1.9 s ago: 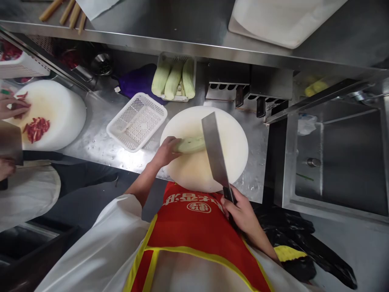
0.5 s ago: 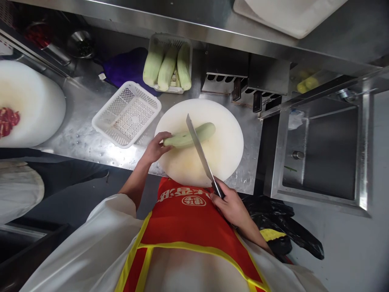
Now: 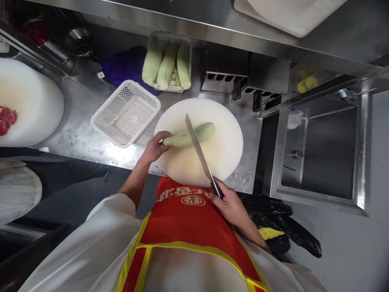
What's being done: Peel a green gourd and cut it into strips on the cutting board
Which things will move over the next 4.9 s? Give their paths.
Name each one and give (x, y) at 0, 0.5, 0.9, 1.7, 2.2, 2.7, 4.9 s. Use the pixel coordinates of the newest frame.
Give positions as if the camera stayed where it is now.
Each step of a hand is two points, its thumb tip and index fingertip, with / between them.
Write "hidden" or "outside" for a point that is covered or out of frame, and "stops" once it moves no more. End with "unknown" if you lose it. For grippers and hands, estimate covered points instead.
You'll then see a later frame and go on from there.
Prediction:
steel cleaver: (199, 150) (197, 150) (219, 143) (224, 148) (218, 148) (220, 145) (240, 158)
peeled green gourd: (190, 137) (189, 137) (199, 143) (196, 137) (196, 137) (196, 137) (197, 143)
left hand: (171, 146)/(171, 136) (170, 146)/(167, 135) (193, 173)/(193, 167) (189, 148)/(203, 138) (188, 148)/(204, 139) (189, 146)/(204, 138) (231, 120)/(226, 110)
right hand: (210, 193)/(206, 177) (209, 194)/(205, 178) (215, 189)/(215, 177) (228, 180)/(224, 179) (226, 178)/(223, 176) (229, 176)/(227, 174) (232, 182)/(228, 182)

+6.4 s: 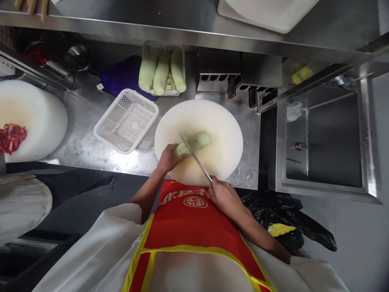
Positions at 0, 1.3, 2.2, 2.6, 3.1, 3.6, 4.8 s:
steel cleaver: (196, 158) (195, 151) (196, 147) (196, 146) (194, 147) (197, 148) (196, 160)
peeled green gourd: (191, 144) (188, 151) (174, 144) (177, 144) (182, 149) stops
left hand: (185, 155)/(180, 146) (186, 164)/(184, 150) (167, 142)/(164, 138) (175, 149)/(166, 140) (186, 161)/(179, 146) (190, 164)/(182, 147) (185, 157)/(185, 154)
right hand: (209, 183)/(207, 182) (210, 171)/(209, 174) (208, 169)/(208, 172) (208, 168)/(207, 171) (208, 168)/(207, 171) (207, 168)/(207, 171) (219, 184)/(216, 186)

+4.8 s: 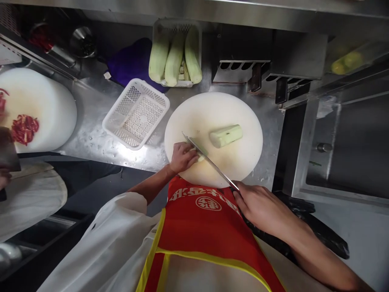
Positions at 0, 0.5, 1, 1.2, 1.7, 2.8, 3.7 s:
steel cleaver: (210, 161) (190, 143) (199, 137) (209, 133) (206, 140) stops
peeled green gourd: (196, 152) (195, 152) (194, 149) (189, 147) (189, 149) (185, 148) (190, 149)
left hand: (197, 157)/(196, 153) (197, 157)/(196, 154) (201, 157)/(191, 141) (199, 155)/(191, 139) (192, 160)/(182, 140) (191, 158)/(182, 146) (191, 155)/(184, 143)
right hand: (236, 191)/(231, 192) (210, 166)/(209, 167) (213, 160)/(211, 162) (223, 158)/(222, 161) (220, 165)/(219, 169) stops

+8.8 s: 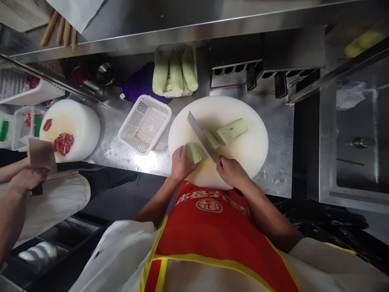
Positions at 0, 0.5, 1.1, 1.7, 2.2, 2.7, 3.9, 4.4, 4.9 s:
steel cleaver: (204, 139) (202, 140) (202, 147) stops
left hand: (195, 164)/(187, 144) (193, 163)/(185, 147) (192, 164)/(184, 149) (193, 165)/(184, 149) (192, 162)/(191, 157) (192, 163)/(189, 155) (195, 164)/(187, 148) stops
right hand: (218, 163)/(218, 166) (214, 166)/(213, 162) (219, 175)/(216, 175) (218, 174)/(215, 178) (218, 174)/(215, 176) (217, 174)/(214, 176) (217, 175)/(213, 175) stops

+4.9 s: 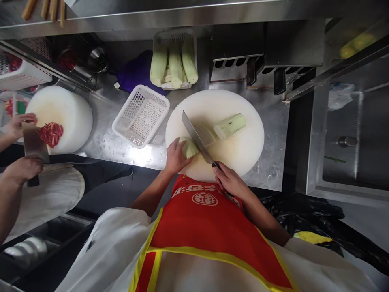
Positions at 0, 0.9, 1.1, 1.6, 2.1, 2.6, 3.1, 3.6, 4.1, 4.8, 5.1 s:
steel cleaver: (198, 140) (198, 140) (200, 138) (201, 146) (201, 146) (201, 145) (200, 145) (202, 142) (200, 146) (200, 149) (199, 149)
left hand: (191, 158)/(185, 142) (190, 155)/(185, 143) (190, 154)/(191, 150) stops
right hand: (213, 168)/(209, 167) (213, 168)/(210, 169) (212, 167)/(212, 169) (217, 171)/(219, 175) (219, 170)/(221, 174) (218, 170)/(220, 174) (218, 170)/(220, 174) (220, 170)/(221, 174) (218, 173)/(220, 177) (217, 175)/(218, 178) (215, 177)/(215, 179)

